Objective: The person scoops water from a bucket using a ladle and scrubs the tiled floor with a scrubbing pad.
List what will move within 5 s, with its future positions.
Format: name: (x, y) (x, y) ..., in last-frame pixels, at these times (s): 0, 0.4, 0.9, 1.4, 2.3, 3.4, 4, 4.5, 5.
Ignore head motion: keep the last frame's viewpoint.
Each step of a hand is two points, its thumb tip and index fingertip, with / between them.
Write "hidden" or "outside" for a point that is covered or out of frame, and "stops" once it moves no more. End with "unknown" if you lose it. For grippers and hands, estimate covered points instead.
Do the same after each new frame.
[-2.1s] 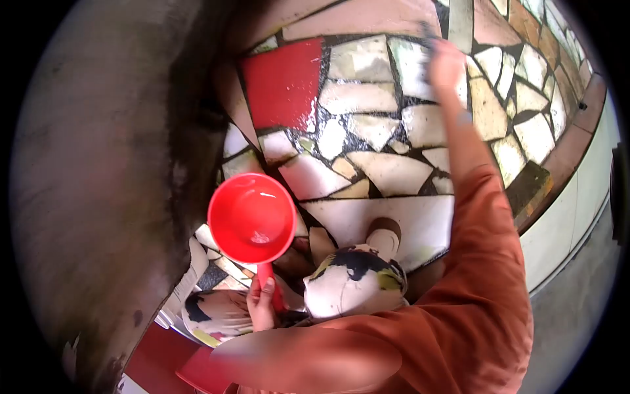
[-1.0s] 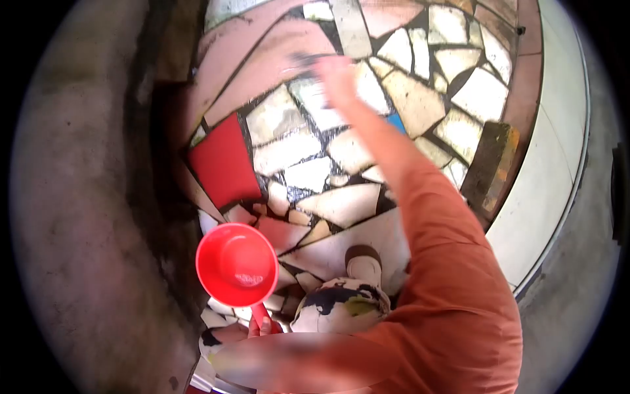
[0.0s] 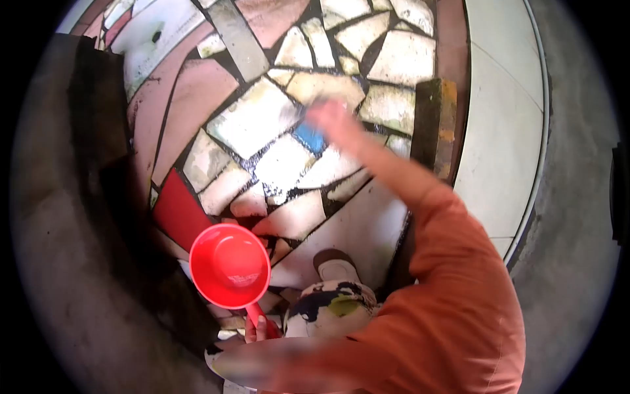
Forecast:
red plastic ladle: (229, 268) (220, 269) (225, 264) (224, 263) (106, 221) (93, 127) (164, 232) (157, 230) (149, 232)
grey scrubbing pad: (309, 111) (357, 127) (365, 126) (390, 89) (336, 77) (161, 201) (143, 173) (161, 50) (146, 89)
left hand: (259, 316)/(261, 314) (251, 316)/(252, 311) (255, 313)/(255, 309) (254, 316)/(254, 309) (140, 319)/(151, 294) (117, 216)/(108, 190) (178, 288)/(163, 270) (174, 296)/(157, 272) (168, 296)/(152, 272)
right hand: (324, 117)/(317, 108) (359, 138)/(361, 116) (374, 133)/(379, 115) (389, 94)/(399, 83) (339, 91)/(345, 68) (173, 205)/(160, 204) (150, 178)/(148, 177) (162, 52)/(157, 39) (145, 99)/(145, 97)

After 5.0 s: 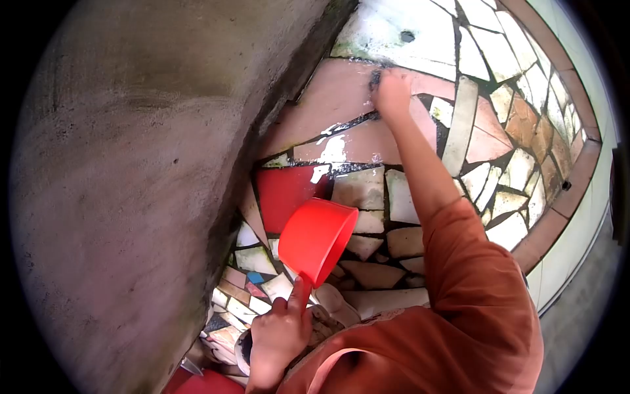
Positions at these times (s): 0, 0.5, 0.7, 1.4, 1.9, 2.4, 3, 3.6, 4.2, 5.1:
red plastic ladle: (316, 241) (324, 243) (335, 235) (378, 213) (428, 206) (436, 201) (436, 208) (443, 215) (437, 216) (464, 211)
grey scrubbing pad: (377, 81) (461, 78) (451, 48) (538, 127) (538, 151) (508, 107) (530, 149) (525, 169) (522, 190) (516, 234)
left hand: (309, 315)/(296, 282) (311, 313)/(300, 279) (321, 312)/(308, 276) (363, 274)/(352, 240) (417, 268)/(406, 234) (432, 265)/(419, 231) (428, 270)/(420, 236) (433, 276)/(427, 243) (421, 275)/(418, 244) (451, 268)/(448, 236)
right hand: (368, 88)/(368, 84) (458, 83)/(460, 84) (453, 53)/(453, 49) (534, 124)/(533, 124) (535, 156)/(537, 152) (509, 121)/(508, 117) (530, 152)/(531, 144) (523, 181)/(524, 173) (522, 203)/(525, 196) (508, 236)/(520, 236)

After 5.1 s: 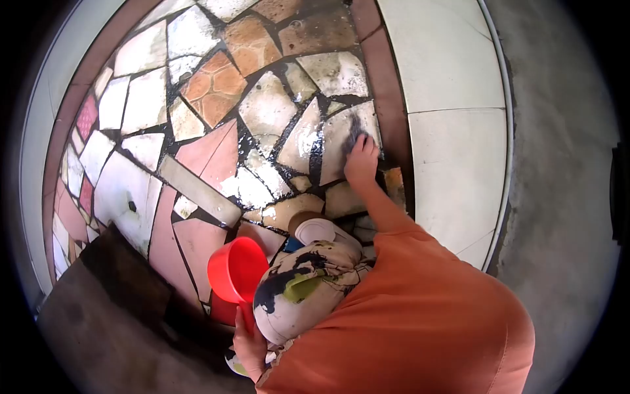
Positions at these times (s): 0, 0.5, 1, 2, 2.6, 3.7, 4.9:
red plastic ladle: (237, 272) (241, 259) (223, 257) (102, 256) (167, 236) (201, 222) (172, 214)
grey scrubbing pad: (353, 134) (342, 38) (338, 23) (234, 121) (210, 108) (166, 115) (132, 96)
left hand: (258, 322)/(239, 307) (258, 316)/(239, 299) (236, 312)/(217, 295) (132, 327)/(107, 301) (172, 277)/(179, 266) (189, 269)/(197, 255) (163, 249)/(171, 238)
right hand: (348, 150)/(359, 129) (342, 51)/(348, 43) (335, 43)/(338, 32) (246, 130)/(234, 113) (219, 114)/(220, 107) (178, 112)/(171, 106) (132, 114)/(127, 111)

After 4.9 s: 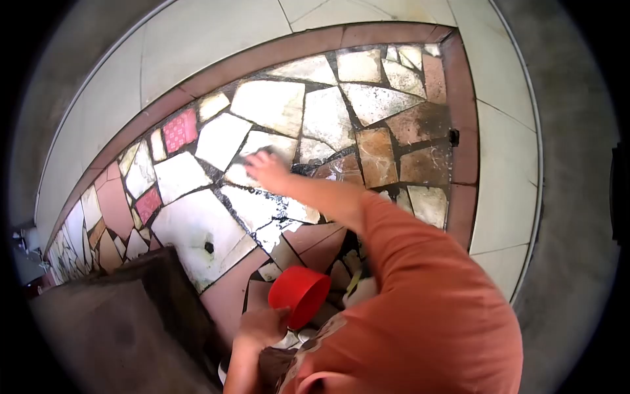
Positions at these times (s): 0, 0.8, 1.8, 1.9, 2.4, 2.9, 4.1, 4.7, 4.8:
red plastic ladle: (298, 295) (313, 256) (324, 222) (325, 220) (331, 215) (341, 224) (341, 223) (347, 224) (347, 221)
grey scrubbing pad: (260, 156) (370, 101) (388, 58) (419, 77) (433, 68) (438, 115) (440, 155) (429, 164) (429, 164)
left hand: (286, 322)/(288, 312) (299, 296)/(299, 281) (322, 264)/(313, 260) (320, 262)/(313, 253) (326, 257)/(320, 242) (331, 276)/(331, 256) (330, 288)/(328, 262) (340, 279)/(333, 261) (341, 279)/(334, 260)
right hand: (256, 174)/(250, 168) (373, 103)/(372, 97) (386, 65)/(383, 60) (419, 84)/(417, 77) (434, 77)/(432, 71) (441, 128)/(439, 118) (434, 186)/(437, 169) (440, 143)/(445, 139) (439, 140)/(442, 139)

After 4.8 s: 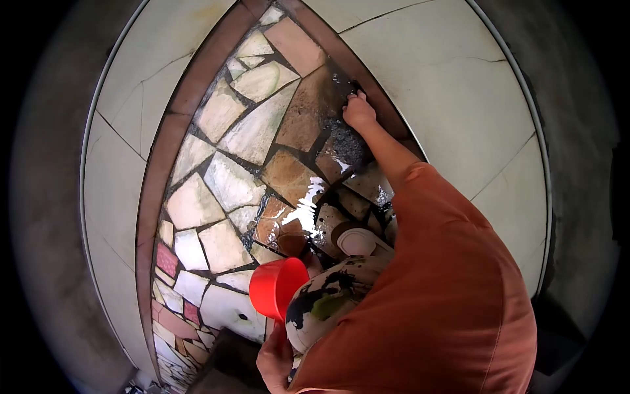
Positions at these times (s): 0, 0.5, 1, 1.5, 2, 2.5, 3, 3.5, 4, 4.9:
red plastic ladle: (276, 289) (279, 289) (282, 286) (284, 288) (287, 288) (290, 287) (286, 289) (284, 298) (284, 299) (263, 342)
thin dark stick: hidden hidden (264, 118) (296, 151) (313, 138) (314, 132) (292, 145) (277, 122) (276, 115) (102, 209)
left hand: (288, 338)/(279, 326) (289, 337)/(281, 323) (293, 337)/(285, 323) (296, 340)/(286, 324) (300, 337)/(288, 321) (300, 339)/(291, 324) (299, 339)/(289, 321) (300, 344)/(288, 327) (299, 345)/(288, 328) (291, 364)/(283, 349)
right hand: (344, 107)/(350, 99) (332, 115)/(334, 99) (278, 136)/(272, 121) (316, 160)/(306, 146) (348, 114)/(348, 99) (349, 116)/(352, 100) (332, 124)/(325, 120) (318, 110)/(316, 108) (314, 115)/(309, 105) (137, 198)/(136, 191)

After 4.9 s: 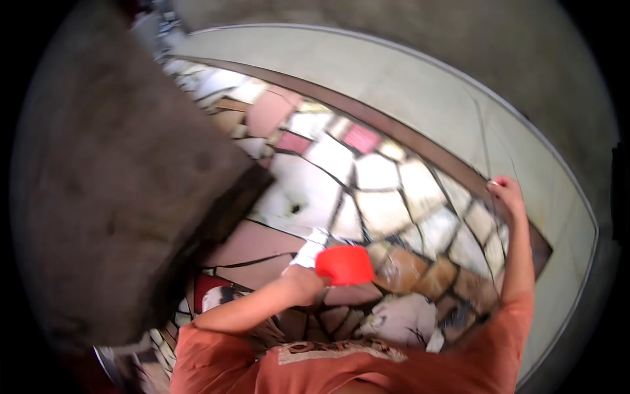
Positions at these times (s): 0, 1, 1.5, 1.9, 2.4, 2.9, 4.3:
red plastic ladle: (344, 266) (283, 279) (311, 275) (333, 271) (357, 266) (389, 271) (379, 272)
grey scrubbing pad: (457, 319) hidden hidden hidden (459, 312) (438, 337) (452, 298)
left hand: (312, 293)/(327, 283) (267, 282)/(280, 277) unknown

